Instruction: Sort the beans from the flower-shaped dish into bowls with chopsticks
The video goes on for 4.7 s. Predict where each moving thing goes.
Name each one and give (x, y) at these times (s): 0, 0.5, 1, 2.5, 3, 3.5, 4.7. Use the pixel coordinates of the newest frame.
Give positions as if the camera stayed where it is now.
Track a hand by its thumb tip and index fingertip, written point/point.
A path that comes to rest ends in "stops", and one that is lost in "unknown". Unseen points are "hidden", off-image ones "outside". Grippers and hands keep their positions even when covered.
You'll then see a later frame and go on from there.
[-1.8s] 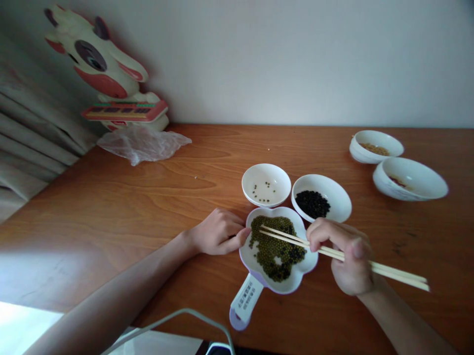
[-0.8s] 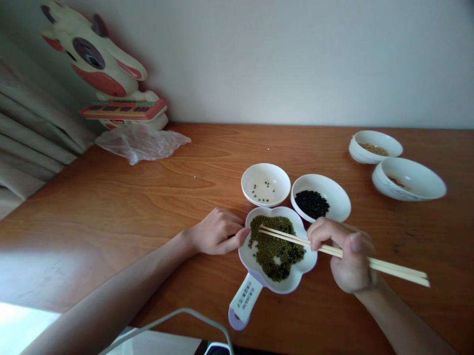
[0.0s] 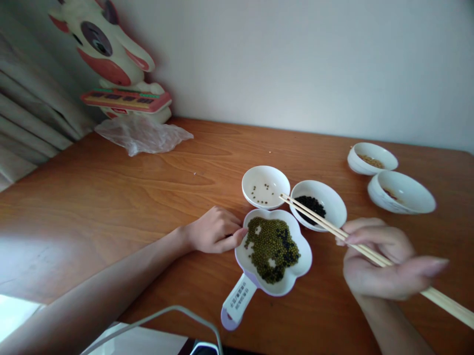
pair of wooden chopsticks: (367, 251) (339, 247) (331, 260) (330, 253) (337, 258) (335, 251) (349, 251)
right hand: (440, 264)/(351, 245) (347, 232)/(319, 242) (355, 255)/(307, 259) (353, 238)/(308, 254) (360, 241)/(311, 257) (354, 233)/(311, 251) (410, 244)/(331, 249)

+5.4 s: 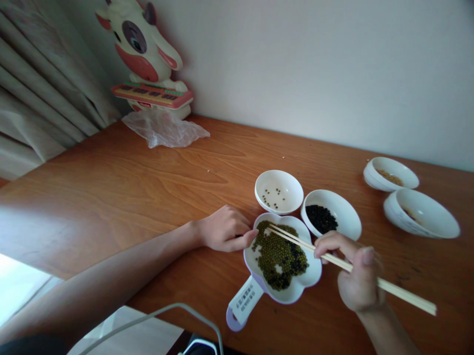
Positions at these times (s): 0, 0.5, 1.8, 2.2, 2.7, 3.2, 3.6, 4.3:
right hand: (364, 253)/(316, 261) (369, 253)/(321, 264) (365, 248)/(317, 258) (382, 256)/(321, 261) (355, 251)/(312, 259) (359, 253)/(312, 259) (349, 249)/(313, 259) (350, 252)/(312, 260)

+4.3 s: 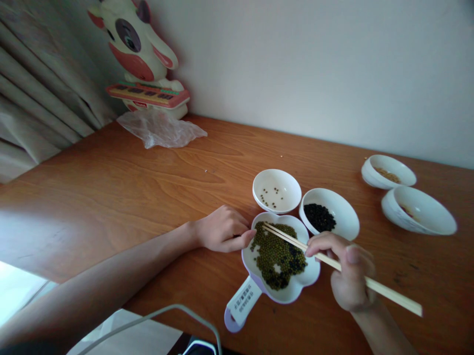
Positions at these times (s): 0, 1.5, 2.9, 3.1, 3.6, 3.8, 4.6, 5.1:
pair of wooden chopsticks: (336, 264) (346, 273) (369, 315) (363, 323) (340, 292) (339, 288) (341, 295) (343, 298)
right hand: (348, 250)/(310, 259) (372, 263)/(314, 266) (445, 349)/(353, 303) (430, 349)/(342, 305) (389, 296)/(325, 281) (381, 288)/(325, 280) (403, 311)/(331, 289) (404, 312)/(331, 291)

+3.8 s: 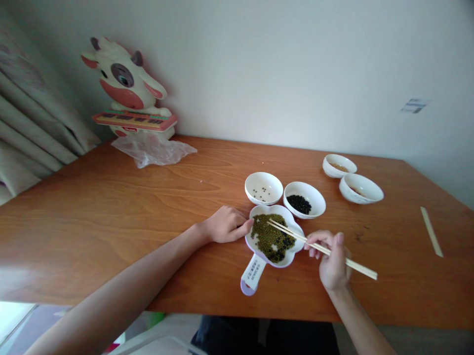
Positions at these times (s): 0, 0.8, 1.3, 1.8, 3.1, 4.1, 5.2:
pair of wooden chopsticks: (318, 247) (320, 251) (322, 252) (325, 255) (324, 224) (305, 223) (317, 228)
right hand: (341, 236)/(309, 246) (354, 245)/(314, 250) (355, 246)/(315, 252) (350, 245)/(314, 254) (346, 214)/(306, 228) (311, 207)/(291, 229) (330, 217)/(300, 230)

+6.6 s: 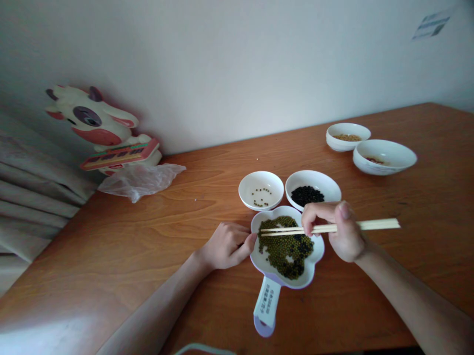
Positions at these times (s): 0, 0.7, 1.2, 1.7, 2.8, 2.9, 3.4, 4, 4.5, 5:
pair of wooden chopsticks: (325, 228) (318, 227) (318, 228) (318, 228) (319, 228) (321, 229) (335, 229) (321, 228) (323, 231) (341, 219)
right hand: (340, 207)/(310, 239) (331, 207)/(304, 238) (331, 208)/(303, 238) (324, 208)/(303, 239) (321, 205)/(304, 238) (323, 205)/(306, 239) (350, 205)/(315, 238) (328, 208)/(308, 238) (322, 207)/(306, 239) (375, 198)/(324, 223)

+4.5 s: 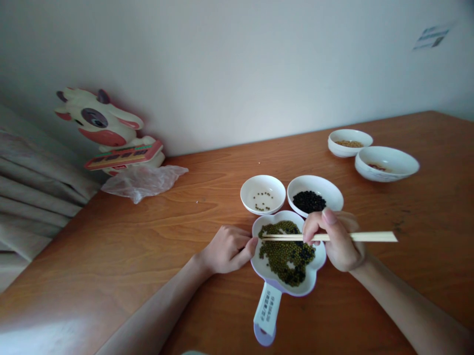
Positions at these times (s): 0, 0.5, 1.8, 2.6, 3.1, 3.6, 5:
pair of wooden chopsticks: (325, 238) (344, 226) (318, 238) (332, 214) (337, 228) (329, 233) (325, 235)
right hand: (324, 213)/(308, 245) (378, 205)/(326, 229) (320, 216)/(307, 245) (352, 194)/(317, 217) (372, 205)/(329, 239) (346, 218)/(325, 242) (327, 211)/(315, 242)

